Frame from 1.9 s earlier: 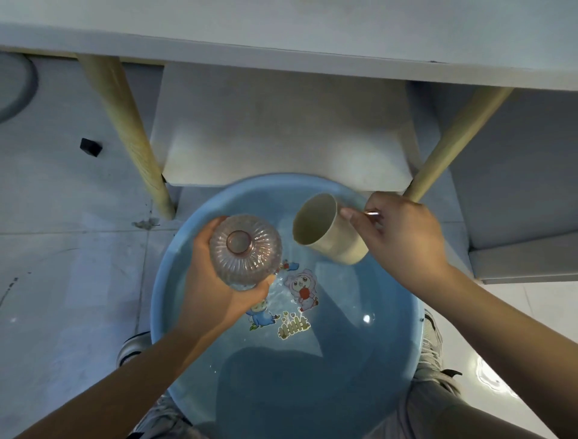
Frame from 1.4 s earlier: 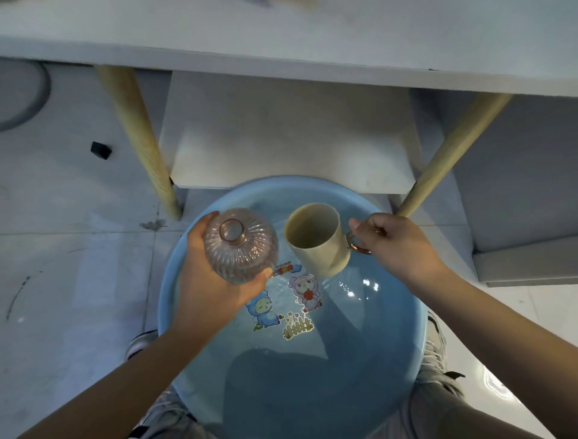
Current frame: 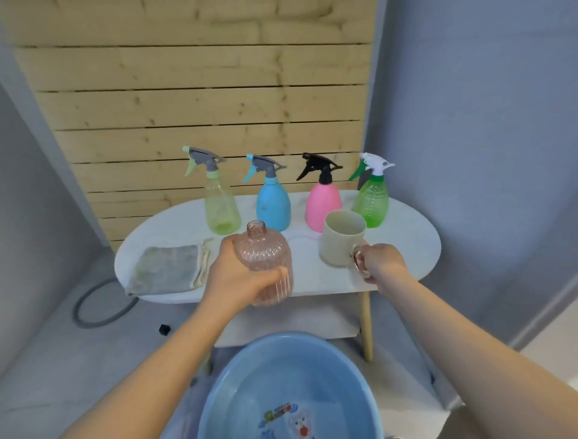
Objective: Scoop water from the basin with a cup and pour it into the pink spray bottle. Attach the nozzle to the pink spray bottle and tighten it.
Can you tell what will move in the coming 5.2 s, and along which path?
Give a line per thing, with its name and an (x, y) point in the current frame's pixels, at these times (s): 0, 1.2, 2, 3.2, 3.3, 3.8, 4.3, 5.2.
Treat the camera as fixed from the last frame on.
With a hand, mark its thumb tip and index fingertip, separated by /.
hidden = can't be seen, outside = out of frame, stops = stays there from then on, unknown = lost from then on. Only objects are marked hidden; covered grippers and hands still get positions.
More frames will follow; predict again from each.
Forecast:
clear pink ribbed bottle: (264, 264) (264, 279) (206, 307) (244, 326) (244, 326) (244, 320) (256, 318) (255, 302)
beige mug with metal ring handle: (342, 238) (351, 230) (321, 246) stops
salmon-pink spray nozzle: hidden hidden (246, 265) (287, 172) (280, 178) (255, 221) (250, 251) (252, 237)
left hand: (287, 274)/(251, 242) (285, 291)/(253, 254) (225, 317)/(200, 279) (255, 341)/(237, 291) (256, 338)/(238, 291) (255, 335)/(238, 285) (273, 327)/(250, 280) (272, 308)/(257, 251)
right hand: (361, 241)/(361, 259) (333, 241)/(334, 229) (246, 270)/(247, 260) (306, 178)/(286, 177) (299, 185)/(278, 183) (272, 218)/(258, 229) (253, 270)/(252, 263) (270, 258)/(255, 209)

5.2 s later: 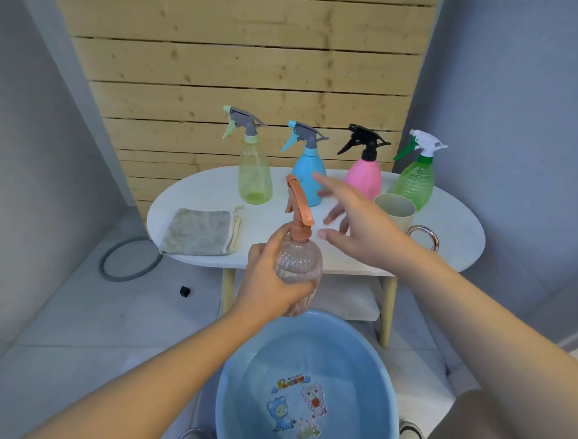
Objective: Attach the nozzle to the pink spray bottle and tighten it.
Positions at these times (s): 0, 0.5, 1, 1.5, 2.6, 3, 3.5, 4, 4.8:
clear pink ribbed bottle: (297, 274) (300, 283) (295, 287) (296, 284) (291, 272) (297, 269) (303, 270) (304, 271) (286, 239)
salmon-pink spray nozzle: (299, 206) (321, 236) (322, 241) (301, 214) (283, 201) (287, 199) (300, 199) (295, 200) (282, 173)
left hand: (315, 282)/(302, 222) (310, 299)/(304, 235) (304, 296)/(303, 238) (311, 291)/(302, 233) (310, 273)/(289, 217) (316, 271)/(293, 212) (319, 274)/(296, 207) (323, 275)/(288, 208) (315, 241)/(269, 200)
right hand: (317, 230)/(306, 177) (299, 226)/(296, 212) (342, 233)/(300, 223) (295, 220)/(295, 178) (292, 231)/(290, 213) (288, 222)/(292, 214) (290, 229)/(298, 219) (295, 226)/(293, 215) (288, 206)/(283, 192)

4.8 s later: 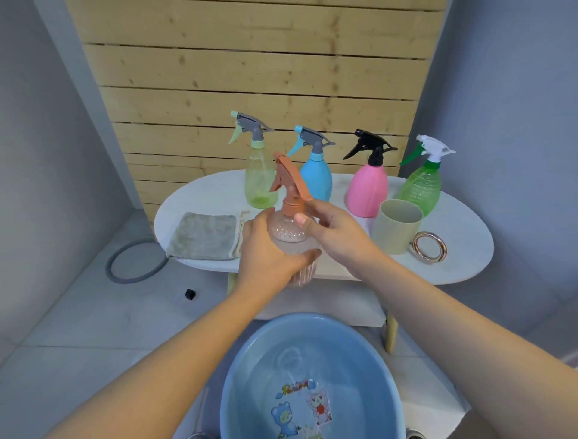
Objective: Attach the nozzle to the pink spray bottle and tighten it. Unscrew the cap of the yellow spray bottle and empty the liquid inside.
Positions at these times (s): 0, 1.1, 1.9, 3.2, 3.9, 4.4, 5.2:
clear pink ribbed bottle: (293, 245) (210, 187) stops
salmon-pink spray nozzle: (290, 181) (196, 149) stops
clear yellow-green bottle: (261, 178) (261, 178) (261, 178) (358, 306) (364, 298) (355, 291) (367, 287)
grey and pale green spray nozzle: (250, 127) (250, 127) (250, 127) (295, 278) (299, 266) (291, 260) (241, 264)
left hand: (322, 248)/(276, 206) (233, 181)/(192, 168) (254, 176)/(242, 163) (310, 279)/(308, 280) (286, 298)/(315, 263) (282, 238)/(274, 216) (245, 228)/(252, 247)
right hand: (295, 213)/(290, 198) (235, 183)/(221, 183) (269, 195)/(276, 176) (351, 334)/(337, 273) (351, 310)/(340, 265) (345, 308)/(334, 257) (355, 303)/(351, 254)

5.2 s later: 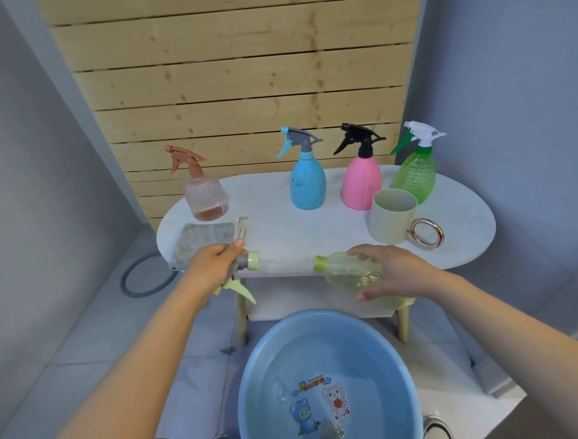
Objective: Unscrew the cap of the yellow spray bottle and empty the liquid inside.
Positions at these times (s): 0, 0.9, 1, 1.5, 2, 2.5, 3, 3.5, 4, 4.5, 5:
beige mug with metal ring handle: (392, 215) (392, 215) (392, 215) (392, 215) (392, 215) (392, 215) (391, 217) (350, 285) (332, 363) (332, 377) (341, 394)
clear yellow-green bottle: (365, 279) (363, 281) (359, 281) (344, 283) (312, 290) (314, 279) (326, 276) (280, 326) (266, 352) (284, 360) (292, 368)
grey and pale green spray nozzle: (238, 269) (265, 254) (271, 251) (275, 244) (273, 268) stops
left hand: (238, 234)/(247, 251) (262, 239)/(266, 242) (272, 241)/(272, 242) (277, 243)/(279, 241) (320, 281)/(308, 252) (332, 274)/(313, 243) (341, 270)/(323, 240) (299, 340)/(293, 291) (277, 360)/(280, 323) (300, 368)/(290, 338) (303, 380)/(293, 349)
right hand: (354, 296)/(346, 247) (344, 287)/(350, 255) (342, 287)/(347, 255) (329, 288)/(338, 255) (301, 303)/(310, 256) (408, 222)/(411, 209) (425, 223)/(423, 230) (393, 274)/(400, 282) (350, 341)/(357, 346) (337, 357)/(343, 362) (338, 363)/(344, 366)

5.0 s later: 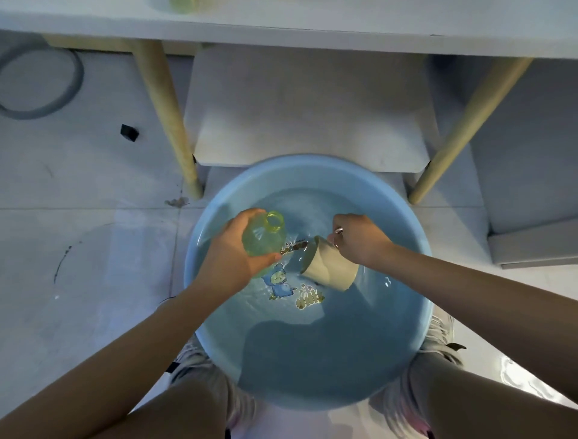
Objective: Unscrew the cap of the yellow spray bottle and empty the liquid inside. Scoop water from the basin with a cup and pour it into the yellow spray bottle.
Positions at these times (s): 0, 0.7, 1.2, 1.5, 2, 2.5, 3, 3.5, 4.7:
beige mug with metal ring handle: (329, 264) (318, 252) (315, 205) (322, 199) (329, 199) (334, 198) stops
clear yellow-green bottle: (264, 240) (253, 229) (264, 225) (269, 223) (271, 223) (273, 223) (276, 225) (279, 227) (283, 231)
left hand: (280, 256)/(266, 214) (273, 236)/(252, 201) (283, 240)/(263, 200) (287, 240)/(266, 198) (292, 240)/(270, 198) (293, 241)/(272, 197) (296, 244)/(275, 198) (296, 244)/(279, 201) (297, 249)/(284, 206)
right hand: (331, 231)/(338, 234) (351, 228)/(360, 241) (355, 180)/(367, 198) (361, 172)/(372, 191) (360, 171)/(371, 190) (362, 172)/(380, 187) (361, 171)/(382, 185) stops

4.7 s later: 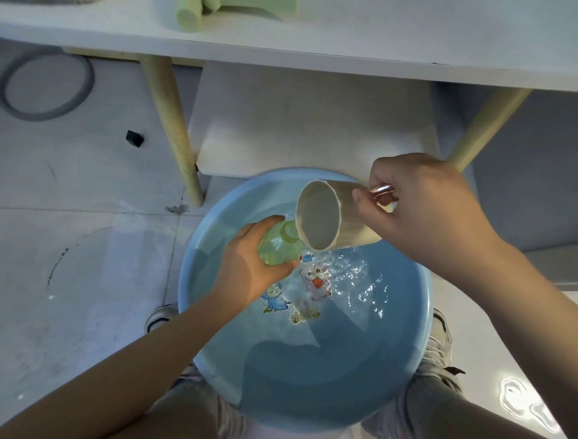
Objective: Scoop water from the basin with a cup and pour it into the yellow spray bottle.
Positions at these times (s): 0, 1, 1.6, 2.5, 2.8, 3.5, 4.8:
beige mug with metal ring handle: (337, 215) (333, 209) (329, 204) (323, 194) (319, 194) (343, 196) (320, 252)
clear yellow-green bottle: (281, 244) (282, 247) (283, 249) (285, 249) (286, 250) (278, 248) (262, 250)
left hand: (294, 263)/(283, 219) (297, 264)/(283, 218) (298, 263)/(289, 222) (302, 261)/(286, 217) (302, 264)/(285, 219) (301, 259)/(282, 216) (285, 258)/(262, 221)
right hand: (359, 189)/(383, 200) (349, 189)/(368, 197) (348, 189)/(366, 198) (338, 190)/(353, 206) (340, 189)/(353, 210) (372, 183)/(394, 199) (347, 239)/(360, 247)

